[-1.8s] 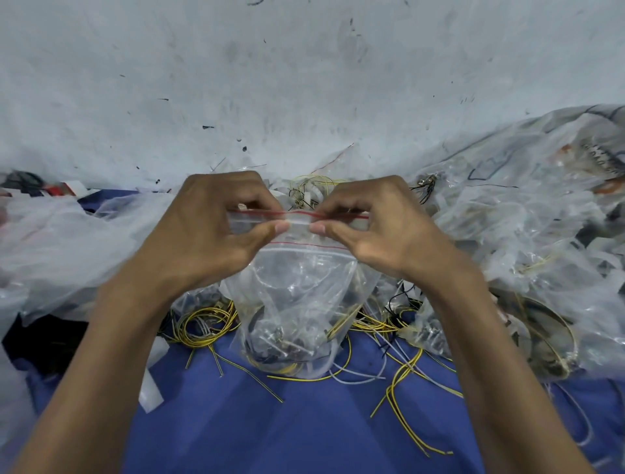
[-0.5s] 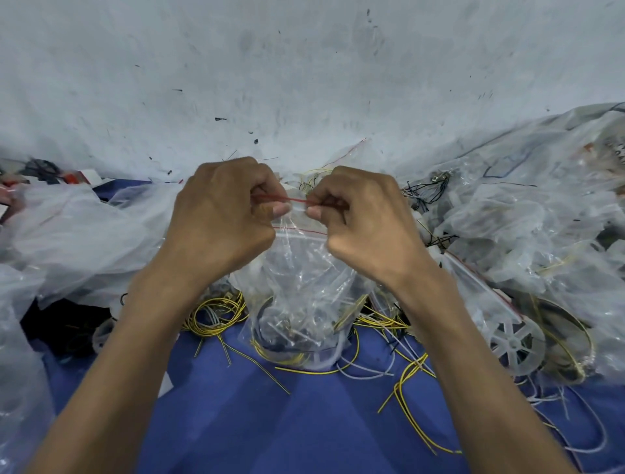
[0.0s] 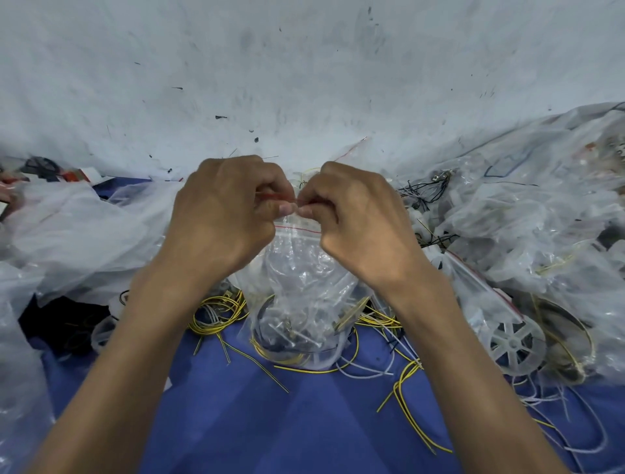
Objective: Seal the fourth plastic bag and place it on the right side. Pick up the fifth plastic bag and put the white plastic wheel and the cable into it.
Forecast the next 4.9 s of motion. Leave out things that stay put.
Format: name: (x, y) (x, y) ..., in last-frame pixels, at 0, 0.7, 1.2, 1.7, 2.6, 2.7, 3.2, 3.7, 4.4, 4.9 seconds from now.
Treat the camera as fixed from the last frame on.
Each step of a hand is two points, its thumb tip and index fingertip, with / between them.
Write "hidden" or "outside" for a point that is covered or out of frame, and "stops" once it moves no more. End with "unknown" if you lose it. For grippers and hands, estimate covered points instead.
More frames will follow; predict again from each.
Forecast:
clear zip bag packed with parts: (299, 288) (303, 287) (310, 288) (311, 291) (299, 295) (300, 297) (292, 278) (397, 170) (531, 168) hidden
left hand: (293, 202)/(296, 203) (284, 214)/(283, 215) (275, 214)/(270, 215) (278, 216)/(271, 217) (269, 214)/(241, 225) (265, 222)/(247, 237) (228, 193)/(243, 228) (231, 207)/(240, 204) (246, 257)/(249, 250) (250, 258)/(253, 254)
right hand: (302, 205)/(301, 207) (317, 213)/(315, 216) (346, 215)/(346, 214) (335, 241)/(342, 229) (349, 221)/(349, 232) (361, 219)/(351, 232) (265, 354)/(330, 250) (409, 182)/(438, 131) (497, 180)/(518, 167) (441, 178)/(445, 174)

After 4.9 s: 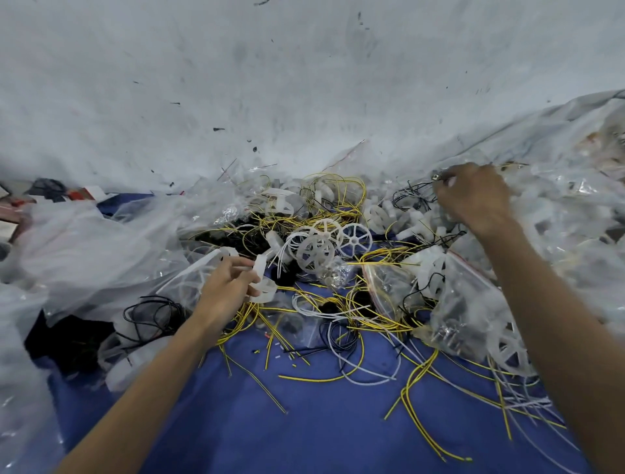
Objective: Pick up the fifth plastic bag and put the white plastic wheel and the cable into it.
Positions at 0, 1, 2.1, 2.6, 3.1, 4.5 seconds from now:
clear zip bag with red strip: hidden hidden (245, 321) (251, 334) (215, 350) (194, 329)
white plastic spoked wheel: (261, 285) (261, 285) hidden hidden hidden (286, 256)
left hand: (251, 269)/(254, 265) (165, 220)/(172, 210) (297, 244)/(278, 263) (297, 269)/(276, 278) (291, 305)/(271, 285) (270, 270)/(230, 274)
right hand: (439, 179)/(443, 174) (317, 235)/(310, 238) (313, 237)/(311, 273) (310, 274)/(320, 297) (282, 288)/(303, 314) (269, 258)/(275, 261)

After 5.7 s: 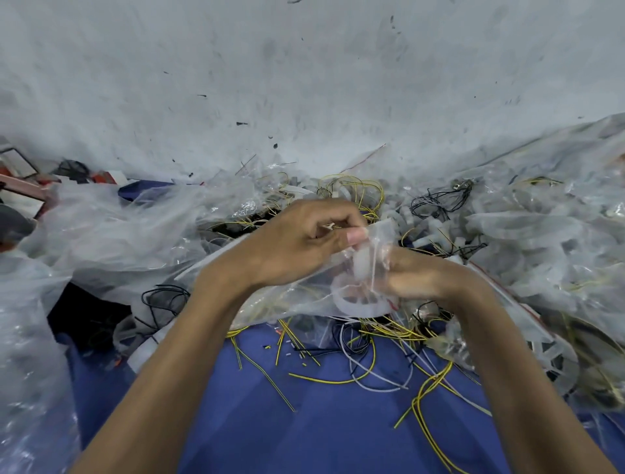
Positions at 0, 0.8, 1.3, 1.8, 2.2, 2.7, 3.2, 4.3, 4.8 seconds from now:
clear zip bag with red strip: (308, 288) (314, 279) (333, 202) (331, 211) (321, 241) (336, 254) (333, 260) (308, 319) (303, 344)
white plastic spoked wheel: (361, 288) (376, 214) (405, 267) (384, 262) (380, 290) (391, 299) (430, 252) (301, 331) (269, 365)
left hand: (368, 231)/(358, 247) (280, 219)/(288, 239) (337, 227)/(321, 236) (291, 232)/(299, 229) (282, 249)/(285, 198) (303, 264)/(341, 266) (312, 278)/(328, 201) (328, 309)/(358, 258) unknown
right hand: (343, 294)/(339, 296) (365, 212)/(354, 177) (356, 242)/(354, 234) (364, 219)/(374, 217) (371, 245)/(376, 260) (373, 255)/(390, 284) (453, 239)/(393, 216) (299, 314)/(305, 319) unknown

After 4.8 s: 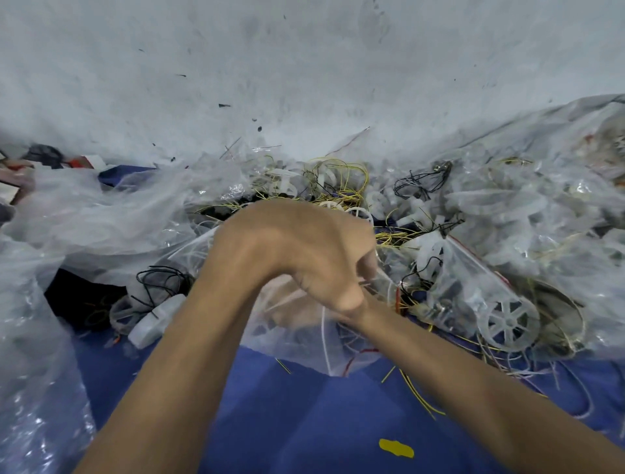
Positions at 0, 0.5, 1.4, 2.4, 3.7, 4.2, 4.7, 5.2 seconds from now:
clear zip bag with red strip: (297, 314) (293, 336) (282, 318) (266, 309) (316, 280) (301, 284) (287, 287) (273, 274)
white plastic spoked wheel: (266, 335) (240, 364) (237, 350) (231, 344) (286, 308) (266, 310) (247, 312) (243, 316)
white plastic spoked wheel: (358, 218) (358, 218) (349, 222) (341, 240) (311, 291) (293, 288) (276, 284) (285, 289)

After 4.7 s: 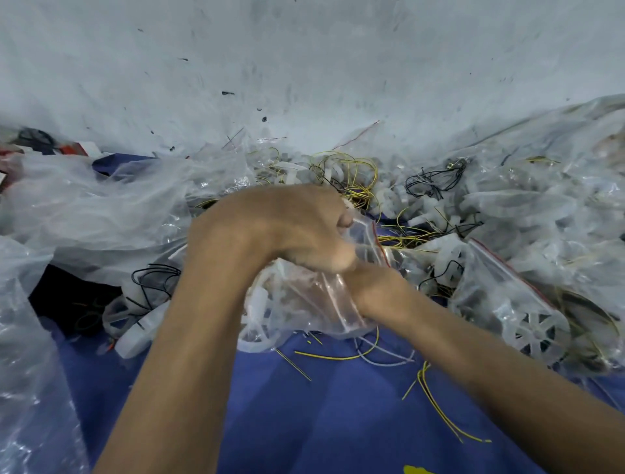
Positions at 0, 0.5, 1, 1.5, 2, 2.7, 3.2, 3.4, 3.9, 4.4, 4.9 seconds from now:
clear zip bag with red strip: (303, 293) (285, 277) (269, 271) (266, 272) (268, 273) (258, 271) (264, 272) (271, 273) (299, 276) (303, 288) (306, 290)
white plastic spoked wheel: (288, 288) (297, 292) (283, 278) (281, 278) (284, 276) (276, 276) (281, 280) (287, 280) (302, 283) stops
coiled white cable: hidden hidden (337, 291) (372, 261) (408, 260) (441, 288) stops
coiled yellow cable: hidden hidden (337, 277) (337, 277) (337, 277) (323, 260) (428, 172) (428, 185) (395, 180) (379, 198) (355, 231)
left hand: (341, 255)/(340, 241) (281, 243)/(289, 221) (250, 223)/(248, 210) (244, 220)/(244, 207) (245, 215)/(248, 203) (224, 221)/(237, 196) (237, 223)/(251, 195) (252, 224)/(264, 195) (324, 236)/(322, 217) (350, 241)/(336, 220) (347, 248)/(341, 224)
right hand: (333, 280)/(360, 292) (374, 268)/(361, 252) (355, 317)/(350, 297) (405, 254)/(406, 248) (454, 237)/(457, 236) (329, 252)/(329, 254) (432, 165)/(421, 182) (422, 173)/(417, 179) (397, 157)/(375, 162) (384, 199)/(357, 192) (338, 236)/(345, 257)

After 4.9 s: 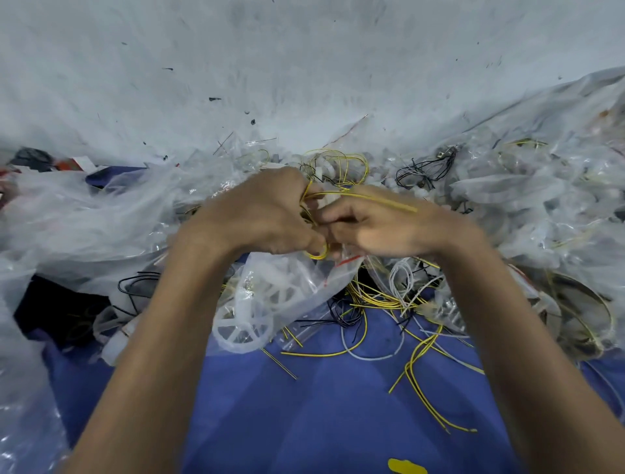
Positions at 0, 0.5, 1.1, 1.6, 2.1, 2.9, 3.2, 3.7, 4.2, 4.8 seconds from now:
clear zip bag with red strip: (283, 288) (300, 294) (284, 291) (281, 295) (263, 276) (263, 278) (264, 276) (267, 274) (274, 272) (289, 268)
white plastic spoked wheel: (242, 324) (247, 333) (246, 340) (234, 339) (238, 337) (237, 339) (237, 338) (248, 332) (249, 331) (257, 330)
white plastic spoked wheel: (283, 283) (280, 288) (262, 297) (261, 291) (250, 296) (244, 293) (248, 294) (260, 294) (257, 295) (268, 298)
coiled yellow cable: (317, 225) (272, 281) (267, 314) (269, 322) (267, 316) (270, 318) (272, 320) (276, 308) (277, 311) (283, 305)
thin black cable bundle: hidden hidden hidden hidden (336, 271) (336, 271) (342, 250) (326, 250) (347, 249) (362, 241)
left hand: (321, 243)/(315, 220) (352, 253)/(367, 201) (332, 241)/(342, 188) (333, 233)/(341, 184) (267, 212)/(270, 172) (270, 220)/(280, 176) (280, 218)/(286, 171) (312, 193)/(293, 165) (329, 181)/(310, 174) (277, 213)/(292, 163)
right hand: (313, 232)/(320, 253) (328, 274)/(321, 269) (334, 262)/(335, 283) (314, 264)/(313, 269) (354, 242)/(352, 237) (337, 286)/(342, 276) (337, 230)/(334, 219) (314, 202)/(301, 213) (302, 211)/(313, 221) (324, 197)/(323, 214)

